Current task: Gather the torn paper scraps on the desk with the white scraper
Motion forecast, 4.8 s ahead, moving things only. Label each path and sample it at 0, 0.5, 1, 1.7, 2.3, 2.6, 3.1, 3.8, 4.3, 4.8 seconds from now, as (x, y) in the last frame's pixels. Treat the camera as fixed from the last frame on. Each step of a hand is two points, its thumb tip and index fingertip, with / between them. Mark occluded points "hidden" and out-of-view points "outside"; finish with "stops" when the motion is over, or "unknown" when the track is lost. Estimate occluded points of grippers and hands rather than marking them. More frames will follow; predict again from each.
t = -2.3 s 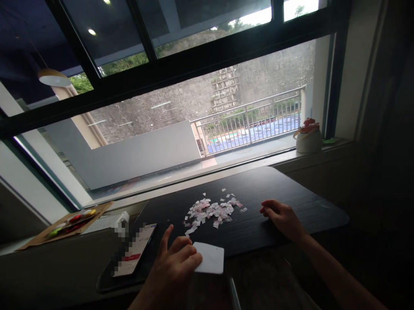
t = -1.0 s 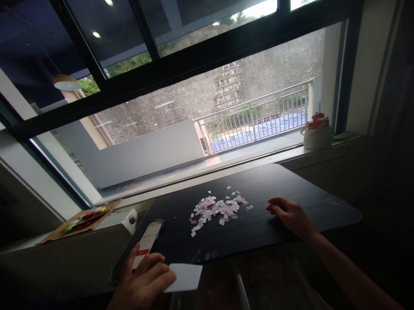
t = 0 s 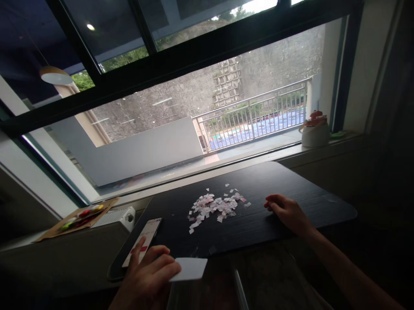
white plastic scraper: (189, 269) (195, 263) (195, 268) (254, 207) (255, 208) (256, 210) (261, 203) (264, 213) (249, 220) (239, 240)
left hand: (171, 275)/(182, 269) (181, 268)/(190, 266) (182, 274)/(189, 274) (211, 256)/(215, 246) (204, 269)/(212, 272) (201, 258)/(210, 258) (179, 227)/(181, 221) (181, 229)/(184, 224) stops
right hand: (269, 202)/(265, 201) (269, 202)/(266, 201) (268, 203)/(265, 202) (260, 212)/(257, 211) (261, 212)/(258, 211) (266, 210)/(262, 204) (274, 198)/(271, 195) (271, 208)/(275, 214) (255, 216)/(258, 218) (249, 235)/(249, 236)

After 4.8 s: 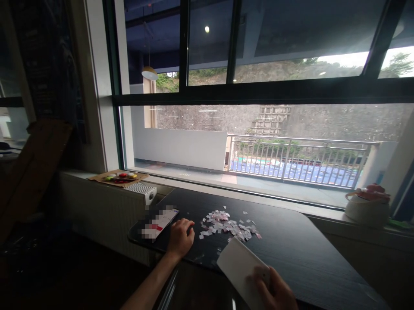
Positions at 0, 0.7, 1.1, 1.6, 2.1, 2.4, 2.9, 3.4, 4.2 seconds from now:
white plastic scraper: (244, 271) (245, 250) (242, 257) (235, 268) (261, 238) (274, 242) (286, 253) (298, 264) (296, 263)
left hand: (190, 229)/(195, 226) (191, 230)/(196, 226) (191, 230)/(196, 226) (191, 230)/(196, 227) (191, 229)/(196, 226) (191, 229)/(196, 226) (192, 230)/(195, 227) (192, 230)/(194, 226) (249, 263)/(262, 261)
right hand: (257, 272)/(254, 274) (254, 248)/(254, 251) (250, 255)/(250, 257) (249, 257)/(247, 260) (268, 238)/(267, 242) (282, 242)/(281, 245) (296, 249)/(298, 254) (312, 260)/(312, 265) (309, 262)/(309, 268)

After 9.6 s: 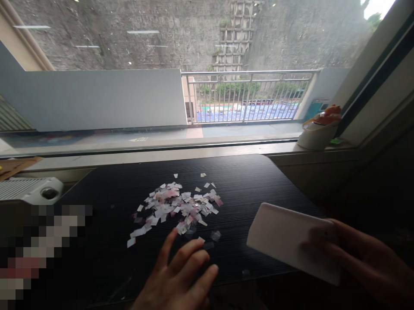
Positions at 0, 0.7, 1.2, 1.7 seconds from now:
white plastic scraper: hidden (254, 239) (230, 231) (273, 242)
left hand: (209, 282)/(215, 269) (139, 276)/(154, 261) (142, 270)/(154, 257) (148, 265)/(153, 257)

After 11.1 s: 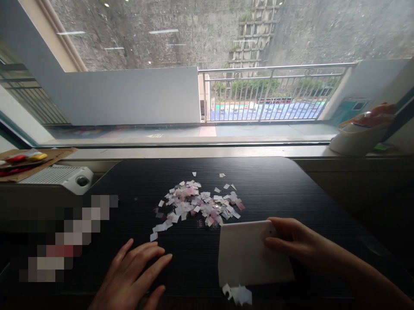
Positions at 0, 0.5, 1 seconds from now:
white plastic scraper: (253, 253) (265, 227) (256, 224)
right hand: (263, 239)/(270, 246) (278, 227)/(280, 230) (266, 227)/(267, 227)

